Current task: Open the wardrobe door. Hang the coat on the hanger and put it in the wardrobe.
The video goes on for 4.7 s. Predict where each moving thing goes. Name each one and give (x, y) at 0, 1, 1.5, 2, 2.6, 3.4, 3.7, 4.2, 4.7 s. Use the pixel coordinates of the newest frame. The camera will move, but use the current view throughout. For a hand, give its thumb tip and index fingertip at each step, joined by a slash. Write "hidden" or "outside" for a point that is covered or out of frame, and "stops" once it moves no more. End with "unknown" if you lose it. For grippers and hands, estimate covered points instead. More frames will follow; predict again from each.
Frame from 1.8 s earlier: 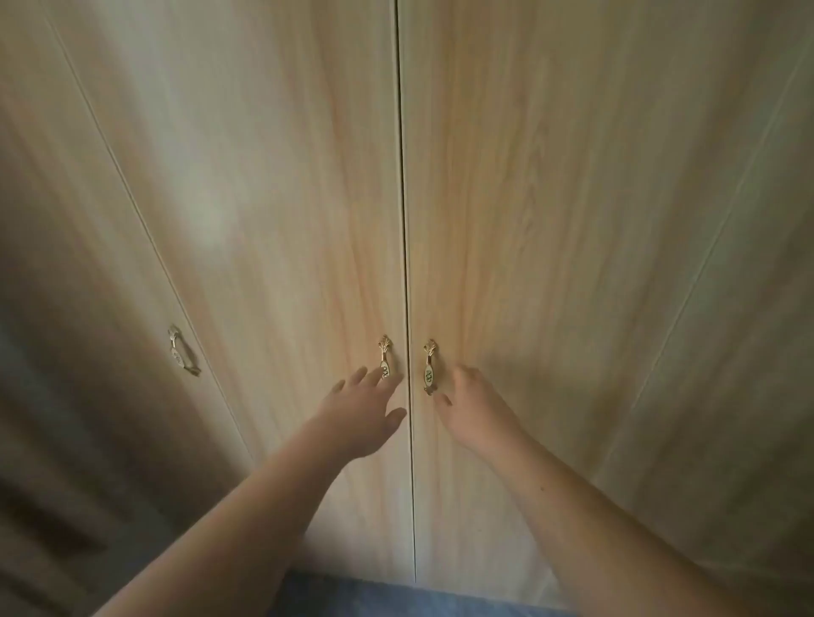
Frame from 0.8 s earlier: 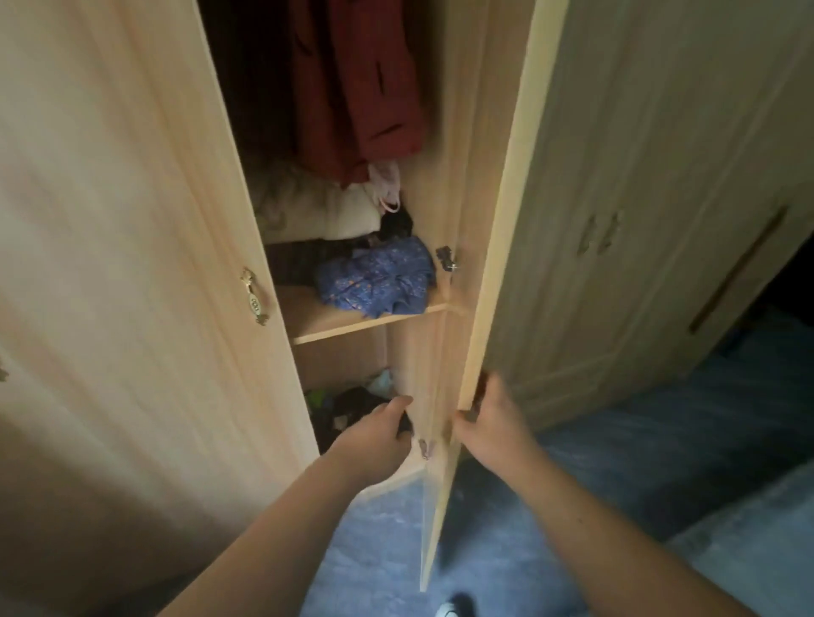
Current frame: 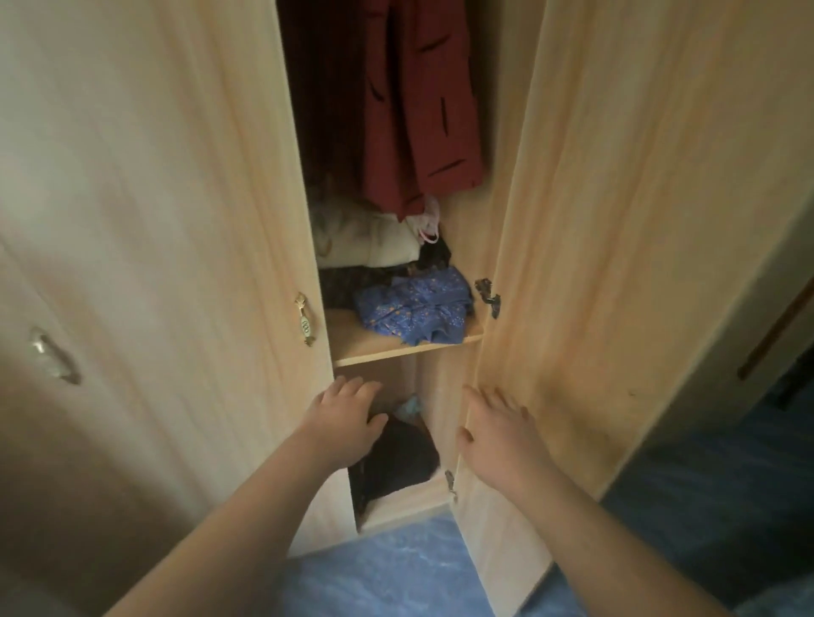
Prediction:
wooden wardrobe door with brass handle: (184, 267) (205, 226) (57, 340) outside outside hidden hidden hidden hidden
left hand: (384, 410)/(377, 377) (314, 324)/(308, 322) (207, 490)/(209, 451) outside outside unknown
right hand: (461, 422)/(466, 383) (337, 353)/(334, 326) (243, 514)/(243, 450) outside/(121, 590) outside unknown

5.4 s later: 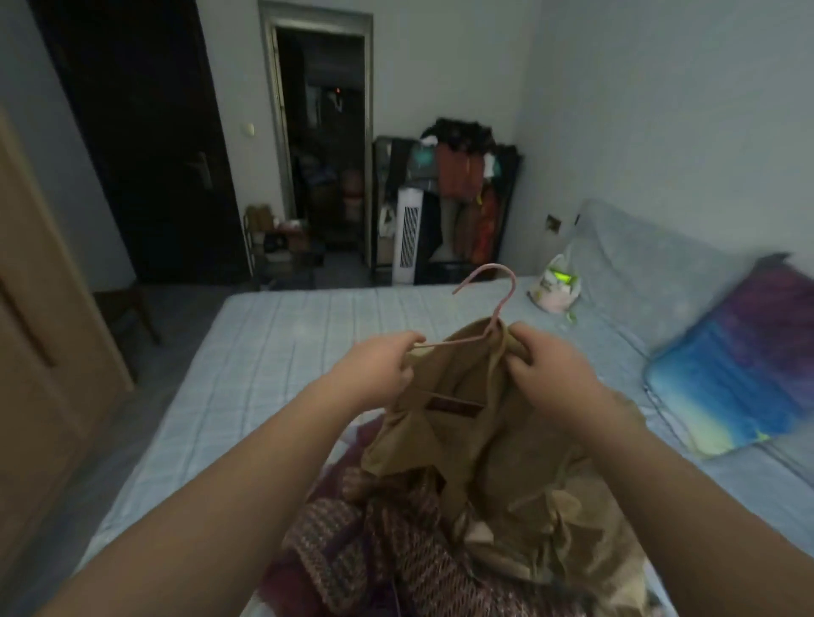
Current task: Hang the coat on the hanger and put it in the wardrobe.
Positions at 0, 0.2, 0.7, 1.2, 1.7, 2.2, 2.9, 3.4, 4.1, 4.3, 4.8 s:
khaki satin coat: (521, 464) (566, 445) (617, 525) (685, 607) (628, 547) (607, 517) (607, 501) (512, 454) hidden hidden hidden
pink wire hanger: (483, 337) (530, 296) (603, 392) (696, 471) (656, 442) (620, 431) (670, 344) (552, 251) hidden hidden hidden
left hand: (412, 363)/(424, 337) (433, 327)/(444, 301) (492, 443)/(476, 396) (579, 471)/(582, 460) (525, 397)/(527, 399) (516, 371)/(519, 373) (556, 366)/(581, 345) (495, 266)/(504, 266) unknown
right hand: (506, 356)/(508, 355) (545, 308)/(540, 303) (630, 407)/(627, 398) (731, 509)/(709, 482) (703, 486)/(685, 488) (664, 441)/(649, 436) (657, 393)/(659, 401) (584, 298)/(556, 287) unknown

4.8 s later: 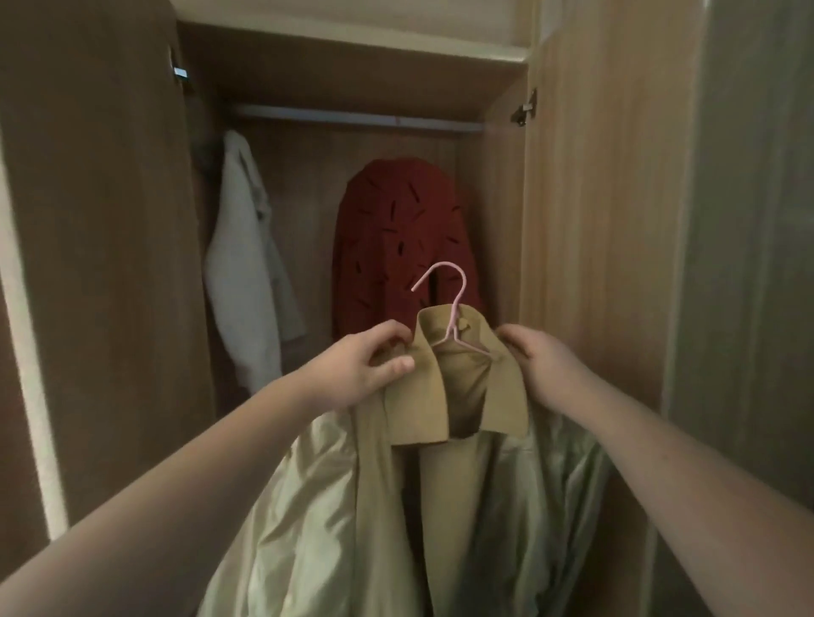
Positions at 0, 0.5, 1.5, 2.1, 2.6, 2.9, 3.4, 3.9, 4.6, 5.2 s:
khaki satin coat: (420, 496) (409, 430) (378, 292) (385, 219) (389, 211) (390, 209) (393, 220) (429, 223) (444, 236) (416, 264)
pink wire hanger: (452, 335) (419, 319) (369, 218) (377, 140) (376, 139) (378, 136) (373, 148) (418, 151) (430, 149) hidden
red jacket with black dashes: (401, 248) (401, 248) (401, 248) (401, 248) (401, 248) (401, 248) (401, 248) (451, 189) (486, 263) (486, 263)
left hand: (415, 361)/(414, 343) (379, 318)/(380, 323) (356, 253)/(355, 230) (371, 173)/(370, 152) (372, 173)/(371, 154) (374, 167)/(372, 148) (373, 182)/(371, 163) (416, 185)/(415, 167) (429, 195)/(429, 177) (464, 297)/(471, 271)
right hand: (493, 339)/(477, 342) (444, 346)/(431, 331) (390, 232)/(393, 230) (393, 154)/(392, 150) (392, 152)/(390, 152) (394, 144)/(392, 144) (387, 164)/(393, 154) (434, 164)/(439, 160) (446, 173)/(451, 158) (485, 309)/(502, 287)

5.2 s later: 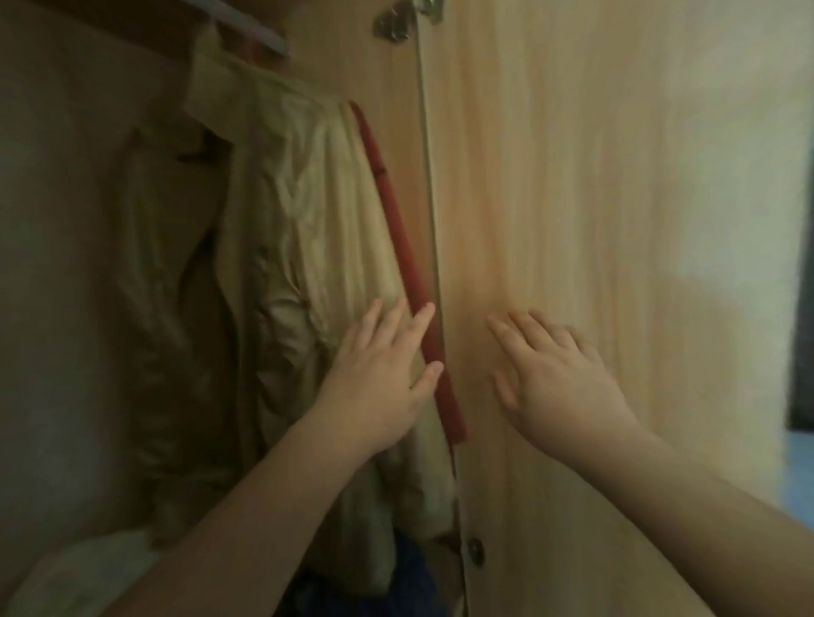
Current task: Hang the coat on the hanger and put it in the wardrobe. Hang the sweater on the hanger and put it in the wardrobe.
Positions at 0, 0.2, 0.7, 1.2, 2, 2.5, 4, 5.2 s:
left hand: (441, 356)/(429, 296) (640, 505)/(613, 425) outside unknown
right hand: (493, 370)/(493, 318) (710, 533)/(701, 461) unknown

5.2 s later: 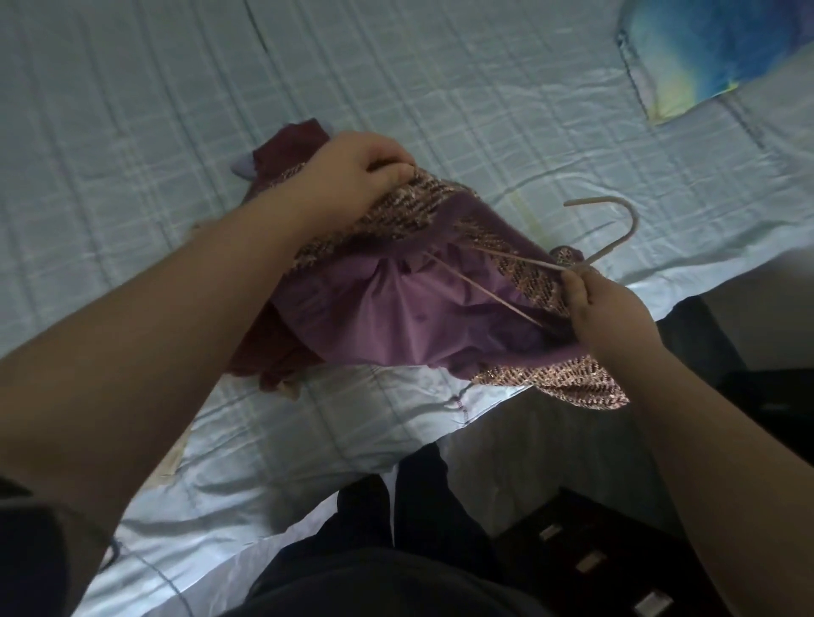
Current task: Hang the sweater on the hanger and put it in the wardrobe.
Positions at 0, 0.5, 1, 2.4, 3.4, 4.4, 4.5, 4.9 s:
tweed sweater with purple trim: (426, 280) (426, 285) (455, 277) hidden hidden hidden hidden hidden
pale pink wire hanger: (541, 270) (545, 257) (611, 127) hidden hidden hidden hidden hidden
left hand: (406, 170)/(411, 172) (429, 273)/(427, 232) (461, 121)/(463, 96) unknown
right hand: (569, 272)/(564, 287) (559, 257)/(553, 272) (637, 134)/(642, 138) unknown

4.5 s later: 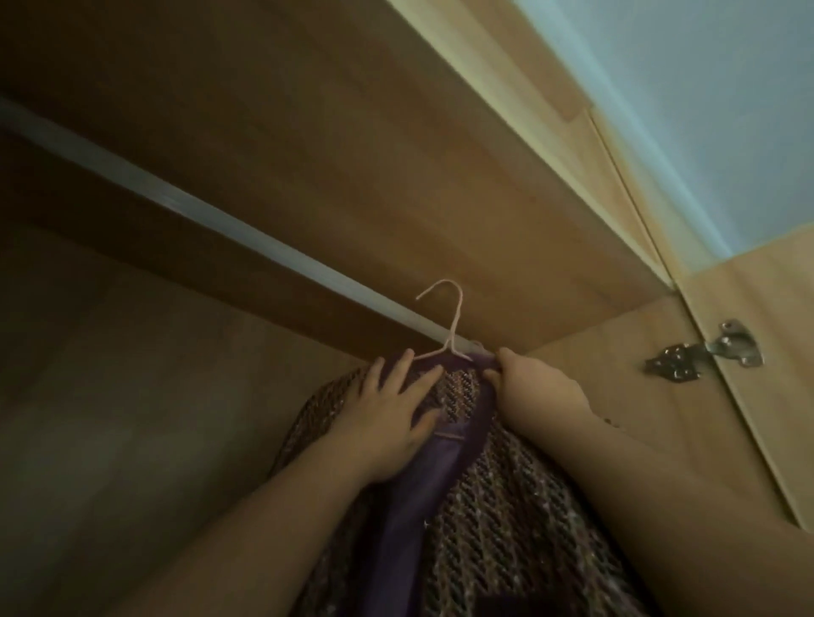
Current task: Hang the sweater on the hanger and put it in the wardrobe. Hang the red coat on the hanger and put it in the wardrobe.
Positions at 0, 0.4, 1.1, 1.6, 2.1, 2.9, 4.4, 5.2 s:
tweed sweater with purple trim: (452, 509) (461, 575) hidden hidden hidden hidden hidden hidden
pale pink wire hanger: (449, 350) (434, 384) hidden hidden hidden hidden hidden hidden
left hand: (437, 410)/(438, 364) (447, 478)/(440, 417) unknown
right hand: (485, 365)/(498, 373) (474, 416)/(481, 398) unknown

